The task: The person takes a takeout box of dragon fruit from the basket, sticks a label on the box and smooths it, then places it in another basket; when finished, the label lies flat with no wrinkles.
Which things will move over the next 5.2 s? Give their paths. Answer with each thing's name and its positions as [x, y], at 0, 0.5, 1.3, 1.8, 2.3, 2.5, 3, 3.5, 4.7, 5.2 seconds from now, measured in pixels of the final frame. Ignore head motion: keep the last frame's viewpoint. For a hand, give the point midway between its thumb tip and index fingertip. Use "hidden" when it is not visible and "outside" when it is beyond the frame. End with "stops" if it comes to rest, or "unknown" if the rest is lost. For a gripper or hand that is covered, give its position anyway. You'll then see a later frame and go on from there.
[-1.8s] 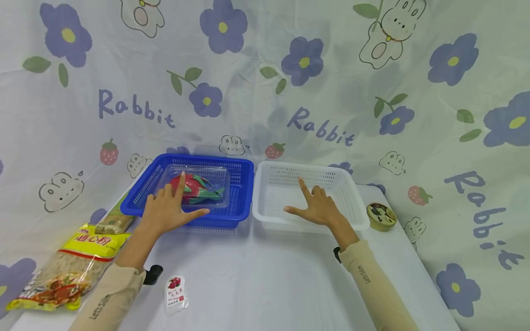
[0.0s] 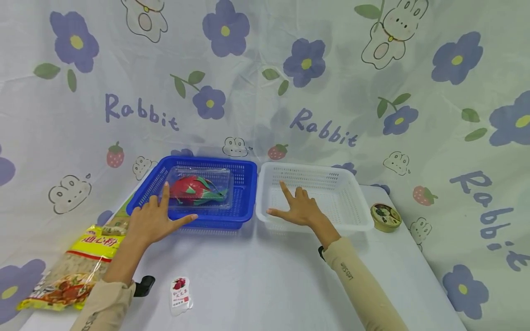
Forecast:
left hand: [171, 202] [162, 202] [150, 204] [140, 205] stops
right hand: [270, 197] [265, 197] [260, 195] [259, 195] [256, 194] [255, 194] [250, 192] [242, 191] [225, 190] [218, 188]

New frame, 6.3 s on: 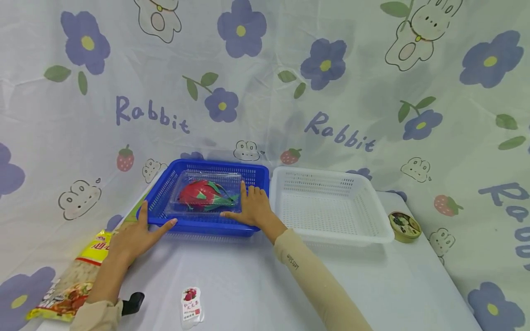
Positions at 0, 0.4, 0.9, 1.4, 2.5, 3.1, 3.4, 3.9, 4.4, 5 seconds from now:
right hand: [226, 199] [225, 200] [226, 198] [225, 198] [223, 198] [221, 195] [220, 191] [221, 185] stops

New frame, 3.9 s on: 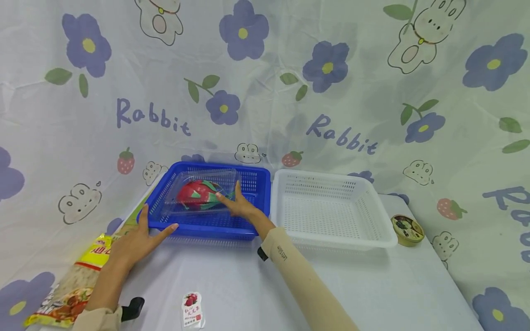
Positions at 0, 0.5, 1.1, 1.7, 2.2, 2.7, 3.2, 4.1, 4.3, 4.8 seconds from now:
clear plastic box of dragon fruit: [202, 192] [202, 193] [203, 193] [205, 194] [208, 194] [211, 191] [209, 191] [213, 192] stops
right hand: [222, 188] [222, 188] [225, 188] [231, 189] [236, 190] [239, 189] [240, 189] [246, 189] stops

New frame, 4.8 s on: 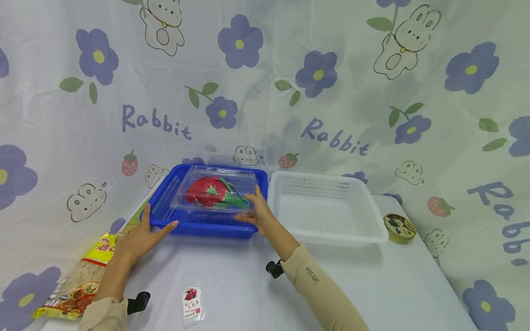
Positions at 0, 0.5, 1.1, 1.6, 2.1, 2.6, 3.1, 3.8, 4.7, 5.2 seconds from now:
clear plastic box of dragon fruit: [214, 191] [217, 191] [218, 192] [218, 193] [222, 195] [222, 198] [223, 200] [226, 204] [227, 207] [229, 209]
left hand: [149, 217] [150, 216] [154, 216] [166, 209] [179, 195] [185, 195] [187, 198] [188, 202] [189, 208] [192, 211]
right hand: [246, 189] [249, 189] [251, 190] [252, 190] [255, 192] [255, 193] [255, 195] [253, 202] [252, 208] [255, 213]

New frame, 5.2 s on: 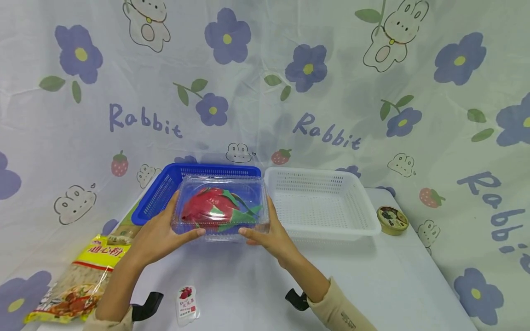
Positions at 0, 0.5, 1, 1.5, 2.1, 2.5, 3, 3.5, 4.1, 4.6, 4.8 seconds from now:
clear plastic box of dragon fruit: [220, 208] [224, 212] [228, 216] [230, 220] [232, 225] [234, 229] [235, 233] [236, 238] [237, 245] [237, 250] [238, 253]
left hand: [182, 211] [185, 214] [189, 219] [192, 224] [193, 229] [195, 233] [196, 238] [196, 242] [197, 248] [199, 254] [199, 258]
right hand: [246, 211] [252, 215] [256, 220] [259, 225] [263, 231] [265, 235] [268, 241] [268, 247] [269, 253] [271, 261] [271, 264]

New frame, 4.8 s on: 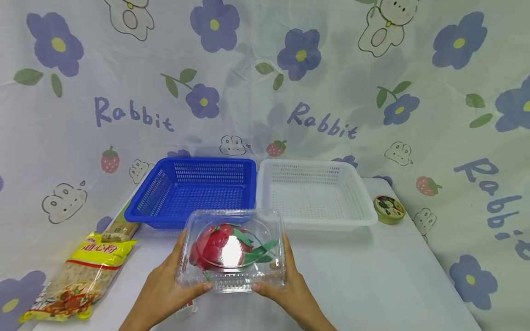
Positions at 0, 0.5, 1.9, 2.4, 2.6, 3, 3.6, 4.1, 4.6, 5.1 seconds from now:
clear plastic box of dragon fruit: [231, 249] [234, 255] [238, 258] [240, 262] [241, 262] [242, 262] [244, 262] [246, 262] stops
left hand: [192, 255] [194, 261] [200, 265] [202, 268] [203, 267] [205, 267] [207, 268] [209, 268] stops
right hand: [264, 259] [266, 264] [268, 267] [270, 268] [271, 268] [272, 268] [273, 268] [274, 268] stops

